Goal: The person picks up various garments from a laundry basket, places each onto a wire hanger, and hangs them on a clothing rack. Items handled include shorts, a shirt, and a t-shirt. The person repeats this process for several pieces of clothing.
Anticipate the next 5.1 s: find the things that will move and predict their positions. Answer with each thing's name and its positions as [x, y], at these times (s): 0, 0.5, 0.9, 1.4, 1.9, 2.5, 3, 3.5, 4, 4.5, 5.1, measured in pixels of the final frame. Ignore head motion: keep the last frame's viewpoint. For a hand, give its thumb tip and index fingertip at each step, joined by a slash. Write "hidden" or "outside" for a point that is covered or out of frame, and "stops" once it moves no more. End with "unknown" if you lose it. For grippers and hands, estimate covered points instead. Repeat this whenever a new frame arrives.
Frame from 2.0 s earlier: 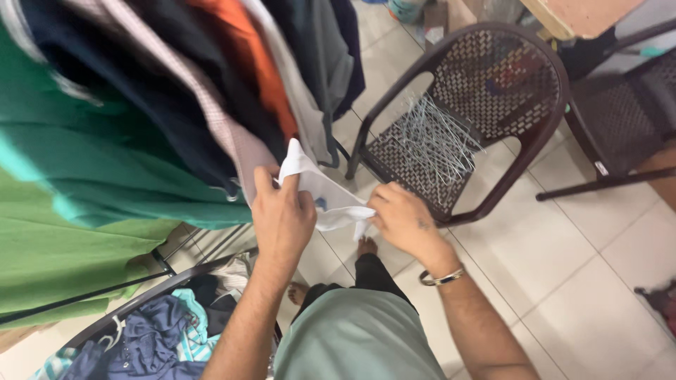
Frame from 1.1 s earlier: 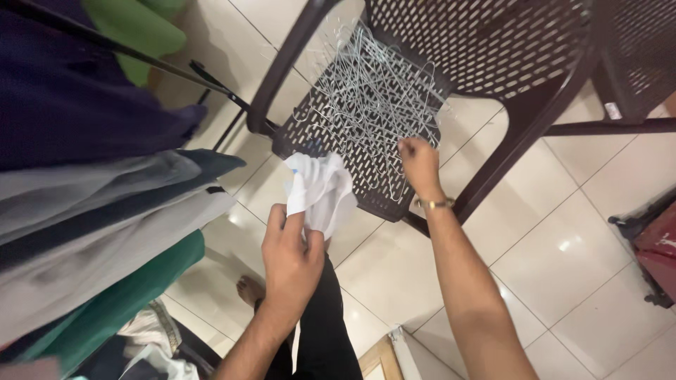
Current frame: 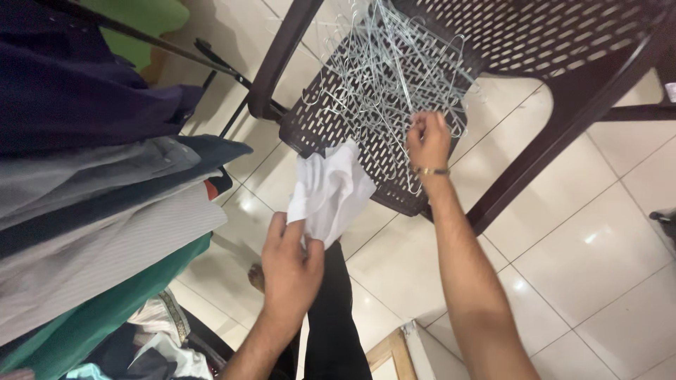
white printed t-shirt: [331, 193] [210, 342] outside outside outside outside hidden hidden outside outside outside
wire hanger: [407, 106] [236, 343] outside outside outside hidden hidden hidden outside outside outside
left hand: [310, 239]/[307, 213] outside/[188, 340] outside outside outside outside unknown
right hand: [418, 125]/[414, 120] outside outside unknown

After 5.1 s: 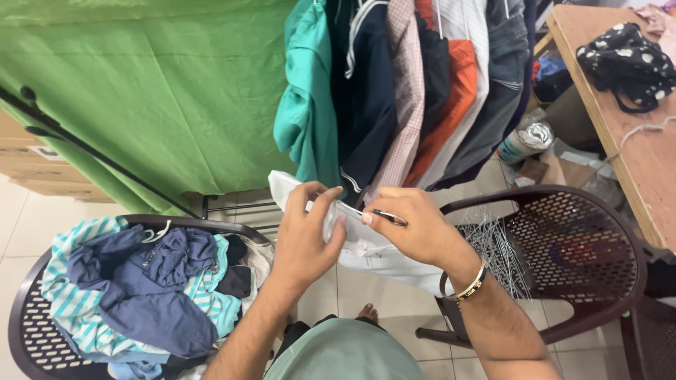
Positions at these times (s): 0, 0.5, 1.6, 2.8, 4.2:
white printed t-shirt: [364, 248] [338, 237] [324, 221] [295, 239] [302, 67]
wire hanger: [357, 212] [342, 208] [321, 171] [260, 133] outside
left hand: [338, 221]/[338, 190] [283, 207]/[297, 193] [231, 199]/[238, 189] [247, 183]/[239, 154] [321, 74]/[300, 48]
right hand: [364, 219]/[368, 216] [355, 216]/[353, 209] [376, 193]/[380, 184] [271, 173]/[272, 170] [300, 21]/[306, 18]

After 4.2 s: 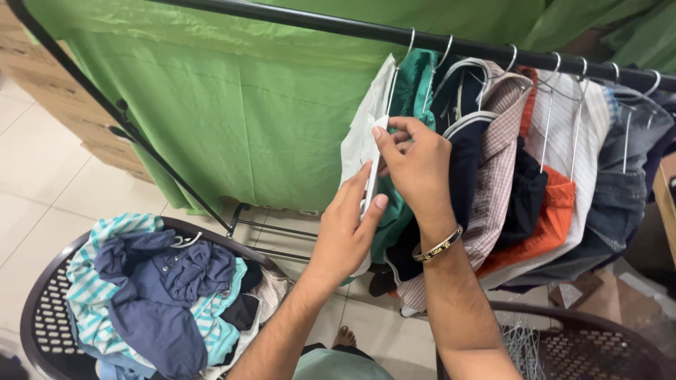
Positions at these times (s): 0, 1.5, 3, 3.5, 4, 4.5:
white printed t-shirt: [364, 142] [369, 165] stops
wire hanger: [389, 95] hidden hidden hidden [375, 100] [375, 100]
blue drawstring shorts: [164, 290] [145, 282] [118, 264] [97, 229] [227, 221] [227, 208]
left hand: [382, 198]/[370, 161] [184, 283]/[166, 264] [178, 259]/[171, 250] [150, 247]/[38, 244] [239, 233]/[220, 202] [203, 150]/[185, 131]
right hand: [377, 132]/[384, 127] [204, 287]/[209, 275] [190, 265]/[183, 254] [155, 224]/[147, 199] [257, 219]/[257, 192] [293, 215]/[313, 203]

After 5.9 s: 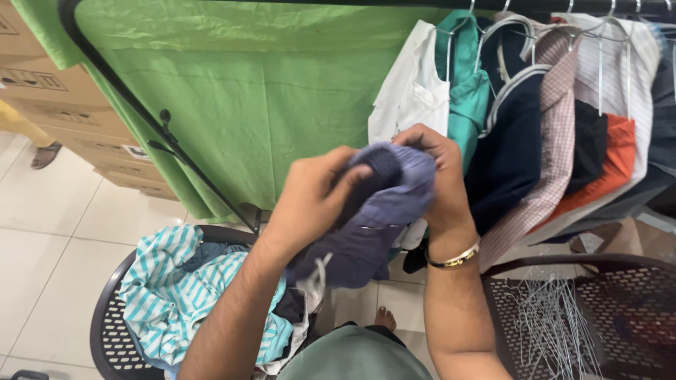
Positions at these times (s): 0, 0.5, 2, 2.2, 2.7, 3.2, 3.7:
blue drawstring shorts: [370, 216] [363, 262] [585, 347] [608, 325] [593, 284] [583, 283] [581, 283]
left hand: [370, 171]/[365, 152] [387, 188]/[386, 176] [600, 317]/[602, 303] [603, 296]/[598, 289] [591, 284]/[588, 280] [583, 286]/[581, 281] [582, 287]/[578, 281]
right hand: [392, 152]/[392, 148] [379, 219]/[396, 172] [657, 350]/[661, 334] [615, 332]/[613, 326] [564, 320]/[571, 322] stops

